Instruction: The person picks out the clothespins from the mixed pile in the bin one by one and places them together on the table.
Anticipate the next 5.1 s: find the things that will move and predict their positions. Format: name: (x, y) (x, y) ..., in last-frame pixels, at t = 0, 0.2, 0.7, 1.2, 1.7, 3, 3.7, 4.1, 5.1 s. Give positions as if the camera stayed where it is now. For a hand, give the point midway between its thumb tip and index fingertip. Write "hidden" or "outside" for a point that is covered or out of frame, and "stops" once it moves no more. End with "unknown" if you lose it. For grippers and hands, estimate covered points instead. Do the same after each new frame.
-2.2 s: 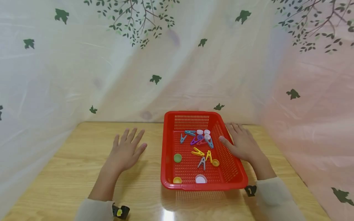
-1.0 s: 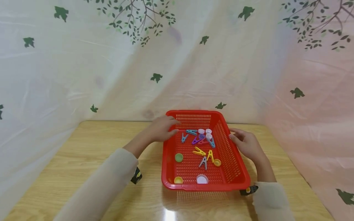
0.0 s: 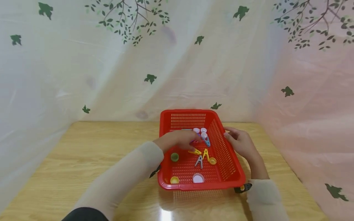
yellow clothespin: (195, 152) (195, 152) (190, 145) (190, 140) (192, 136) (164, 122) (139, 121) (126, 122) (114, 130)
left hand: (199, 148) (198, 150) (192, 148) (191, 142) (192, 137) (163, 124) (140, 123) (126, 124) (114, 132)

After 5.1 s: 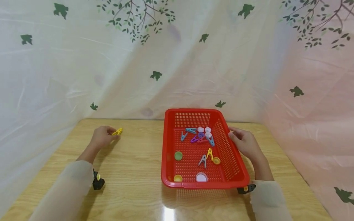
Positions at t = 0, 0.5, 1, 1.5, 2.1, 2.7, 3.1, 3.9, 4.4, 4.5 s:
left hand: (118, 134) (119, 135) (120, 135) (124, 124) (149, 118) (175, 122) (189, 135) (204, 154) (206, 165) (206, 166)

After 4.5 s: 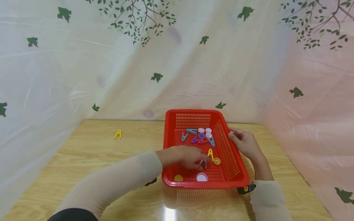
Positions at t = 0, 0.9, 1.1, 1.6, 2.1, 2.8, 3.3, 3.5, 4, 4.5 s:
gray clothespin: (204, 163) (204, 158) (202, 158) (202, 158) (202, 157) (204, 142) (197, 132) (191, 130) (173, 120) (148, 122)
left hand: (206, 166) (199, 165) (198, 161) (200, 161) (199, 160) (203, 146) (196, 137) (190, 134) (172, 124) (148, 127)

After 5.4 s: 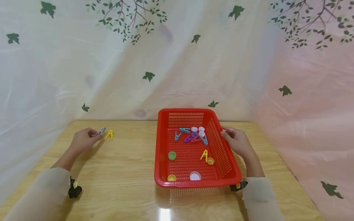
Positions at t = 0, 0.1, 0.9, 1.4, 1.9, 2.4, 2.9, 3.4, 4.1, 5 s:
left hand: (101, 135) (100, 136) (102, 138) (103, 138) (102, 132) (121, 120) (153, 114) (176, 122) (185, 136) (181, 139)

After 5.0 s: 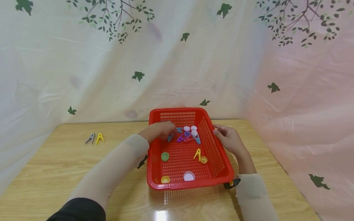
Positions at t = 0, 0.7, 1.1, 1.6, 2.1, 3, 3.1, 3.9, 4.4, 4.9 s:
light blue clothespin: (170, 138) (174, 139) (174, 139) (179, 134) (177, 125) (126, 116) (120, 118) (111, 132) (114, 136) (113, 136)
left hand: (173, 139) (175, 140) (174, 140) (178, 136) (175, 127) (127, 119) (121, 121) (113, 136) (116, 141) (114, 143)

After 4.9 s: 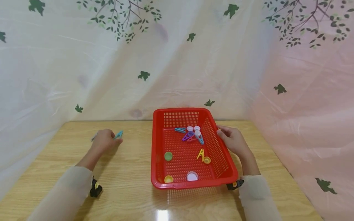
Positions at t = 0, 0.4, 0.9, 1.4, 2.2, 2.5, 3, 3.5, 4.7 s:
yellow clothespin: (201, 154) (201, 154) (201, 154) (201, 154) (201, 154) (201, 154) (201, 154) (201, 154) (193, 151)
left hand: (119, 141) (117, 142) (117, 141) (122, 126) (164, 120) (178, 127) (192, 146) (198, 159) (194, 151)

